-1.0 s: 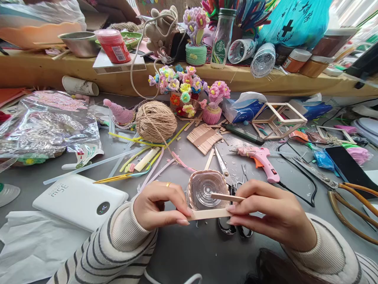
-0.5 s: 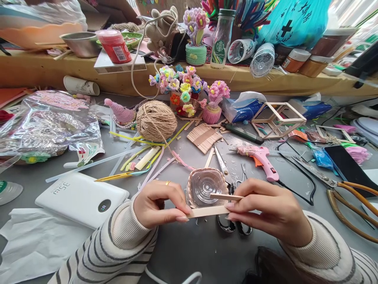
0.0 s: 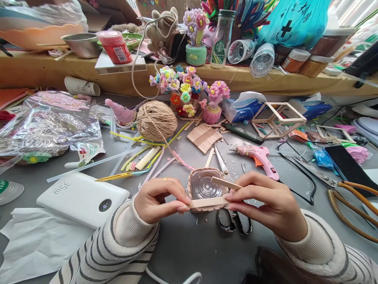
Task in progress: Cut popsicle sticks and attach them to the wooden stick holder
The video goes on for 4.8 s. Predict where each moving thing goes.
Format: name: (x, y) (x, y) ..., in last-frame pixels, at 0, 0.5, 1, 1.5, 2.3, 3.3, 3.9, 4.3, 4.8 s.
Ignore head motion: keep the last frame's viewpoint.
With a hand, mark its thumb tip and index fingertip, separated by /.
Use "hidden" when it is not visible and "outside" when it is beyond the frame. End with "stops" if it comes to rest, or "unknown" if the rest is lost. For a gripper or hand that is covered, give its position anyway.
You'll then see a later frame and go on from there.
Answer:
long popsicle stick: (209, 203) (207, 202) (207, 202) (205, 201) (208, 201) (212, 201) (212, 201) (213, 198) (217, 197)
short cut popsicle stick: (227, 184) (224, 188) (225, 185) (225, 181) (226, 181) (226, 180) (225, 180) (231, 176) (235, 175)
left hand: (187, 206)/(193, 206) (187, 207)/(191, 207) (188, 207)/(193, 207) (179, 208)/(184, 206) (186, 206)/(192, 204) (202, 219)/(207, 201) (202, 215)/(205, 200) (196, 215)/(198, 198) (193, 210)/(198, 200)
right hand: (234, 206)/(228, 201) (233, 204)/(227, 201) (232, 206)/(228, 198) (231, 202)/(230, 198) (233, 205)/(231, 197) (234, 201)/(233, 197) (233, 201)/(232, 197) (239, 196)/(239, 192) (244, 195)/(243, 193)

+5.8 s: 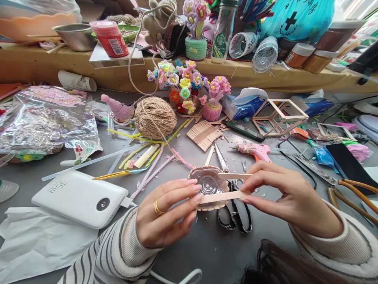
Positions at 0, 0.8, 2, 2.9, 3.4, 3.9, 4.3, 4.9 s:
long popsicle stick: (219, 197) (215, 202) (210, 200) stops
short cut popsicle stick: (236, 176) (231, 184) (229, 181) (227, 182) (227, 180) (228, 175) (237, 160) (223, 169)
left hand: (191, 208)/(201, 201) (198, 213)/(201, 203) (195, 207)/(196, 201) (184, 203)/(190, 203) (185, 206)/(189, 201) (185, 205)/(189, 200) (185, 218)/(188, 201) (183, 210)/(178, 178)
right hand: (245, 196)/(245, 194) (241, 203)/(239, 199) (236, 201)/(236, 198) (230, 203)/(235, 198) (230, 203)/(234, 196) (231, 206)/(236, 192) (249, 179)/(242, 178) (240, 196)/(234, 198)

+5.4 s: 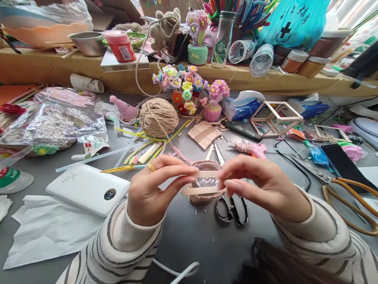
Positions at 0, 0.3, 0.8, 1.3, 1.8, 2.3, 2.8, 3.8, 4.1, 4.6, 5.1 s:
long popsicle stick: (206, 190) (208, 190) (208, 190) (208, 190) (208, 190) (206, 191) (206, 191) (207, 191) (207, 192) (207, 189) (208, 180)
short cut popsicle stick: (207, 174) (207, 173) (206, 176) (206, 176) (206, 177) (200, 182) (199, 185) (198, 183) (198, 182) stops
left hand: (189, 178)/(196, 171) (189, 176)/(195, 172) (188, 177)/(195, 173) (181, 177)/(193, 169) (182, 192)/(187, 175) (191, 202)/(191, 175) (190, 200)/(191, 177) (189, 200)/(191, 178) (188, 199)/(190, 179) (189, 197)/(189, 181) (187, 188)/(190, 180)
right hand: (228, 186)/(222, 181) (239, 155)/(231, 144) (234, 156)/(229, 141) (221, 198)/(211, 164) (231, 208)/(213, 173) unknown

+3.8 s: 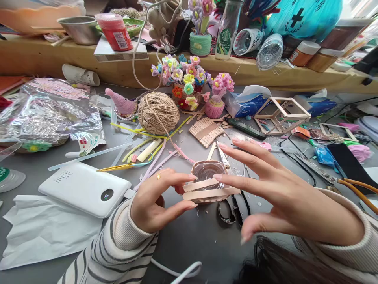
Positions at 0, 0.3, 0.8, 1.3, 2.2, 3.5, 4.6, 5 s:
long popsicle stick: (211, 193) (211, 193) (210, 190) (212, 182) (218, 192) (218, 192) (214, 187) (213, 183)
short cut popsicle stick: (201, 185) (201, 184) (202, 183) (202, 181) (201, 181) (201, 181) (201, 178) (200, 175)
left hand: (192, 203)/(193, 180) (190, 202)/(192, 180) (191, 199)/(191, 183) (189, 190)/(192, 182) (191, 206)/(201, 200) (192, 214)/(199, 213) (194, 208)/(205, 202) (194, 205)/(204, 198)
right hand: (241, 236)/(220, 181) (234, 199)/(237, 188) (235, 191)/(238, 187) (236, 179)/(241, 178) (244, 191)/(247, 190) (239, 190)/(240, 189) (232, 194)/(236, 187) (233, 190)/(234, 183)

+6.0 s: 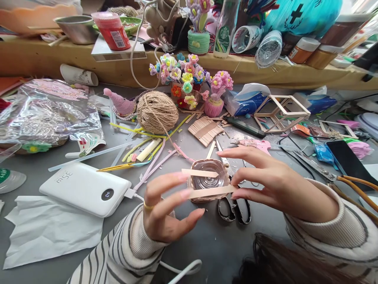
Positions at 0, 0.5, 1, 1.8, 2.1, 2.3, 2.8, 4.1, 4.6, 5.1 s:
long popsicle stick: (211, 192) (211, 165) (217, 142) (228, 130) (222, 147) (214, 162) (206, 171) (203, 175) (203, 177) (203, 179)
short cut popsicle stick: (200, 173) (196, 156) hidden hidden hidden hidden hidden hidden hidden hidden
cup-shaped wooden stick holder: (209, 180) (205, 182) (196, 177) (194, 168) (200, 160) (202, 165) (204, 174) stops
left hand: (197, 203)/(188, 191) (208, 192)/(202, 164) (188, 166)/(206, 164) (195, 164)/(206, 152) (211, 179)/(196, 144) (211, 184)/(196, 150) (212, 195)/(196, 154) (209, 188)/(192, 148) (197, 183)/(194, 149) (204, 187)/(207, 174)
right hand: (233, 194)/(235, 190) (235, 179)/(235, 180) (238, 159)/(235, 164) (247, 148)/(237, 144) (248, 142)/(238, 142) (238, 153)/(230, 151) (225, 160)/(227, 161) (222, 173)/(226, 170) (222, 175)/(220, 162) (222, 174)/(222, 160)

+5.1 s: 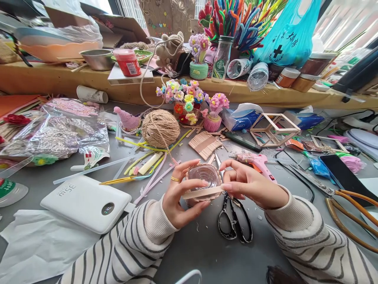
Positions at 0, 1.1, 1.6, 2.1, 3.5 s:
long popsicle stick: (204, 192) (187, 164) hidden hidden hidden
cup-shaped wooden stick holder: (203, 185) (197, 184) (197, 179) (207, 174) (196, 156)
left hand: (205, 201)/(207, 187) (183, 170)/(183, 166) (178, 158)/(194, 158) (184, 164)/(184, 160) (176, 161)/(175, 155)
right hand: (222, 187)/(221, 173) (217, 190)/(216, 156) (211, 189)/(205, 159) (224, 163)/(210, 155) (233, 136)/(224, 144)

